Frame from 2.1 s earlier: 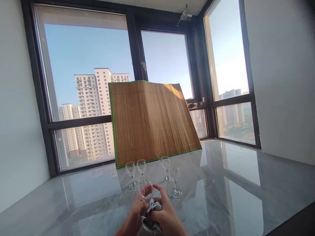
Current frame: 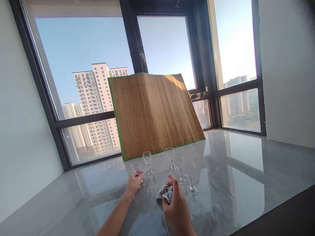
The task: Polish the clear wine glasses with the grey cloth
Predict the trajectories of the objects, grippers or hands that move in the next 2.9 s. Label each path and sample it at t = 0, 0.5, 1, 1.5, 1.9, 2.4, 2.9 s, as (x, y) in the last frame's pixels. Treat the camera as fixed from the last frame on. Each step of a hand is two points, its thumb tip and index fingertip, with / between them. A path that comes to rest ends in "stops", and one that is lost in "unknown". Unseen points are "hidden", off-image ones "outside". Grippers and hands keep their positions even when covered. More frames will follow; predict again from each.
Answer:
grey cloth: (165, 193) (160, 195) (172, 183) (169, 187) (166, 186) (162, 182) (166, 192)
clear wine glass: (138, 172) (155, 181) (160, 180) (159, 182) (158, 181) (158, 183) (155, 185)
left hand: (144, 173)/(142, 172) (150, 180)/(155, 181) (155, 182)/(158, 173) (156, 181)/(158, 173) (154, 180)/(158, 178) (158, 183)/(156, 191) (155, 187)/(154, 187)
right hand: (168, 198)/(168, 177) (166, 201)/(158, 179) (176, 189)/(171, 172) (168, 185)/(169, 172) (169, 196)/(164, 174) (171, 194)/(162, 172) (174, 198)/(165, 177)

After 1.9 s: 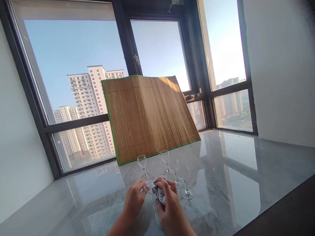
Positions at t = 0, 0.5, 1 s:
grey cloth: (159, 192) (156, 188) (159, 199)
left hand: (148, 186)/(152, 183) (153, 189)/(151, 197) (149, 194)/(148, 194)

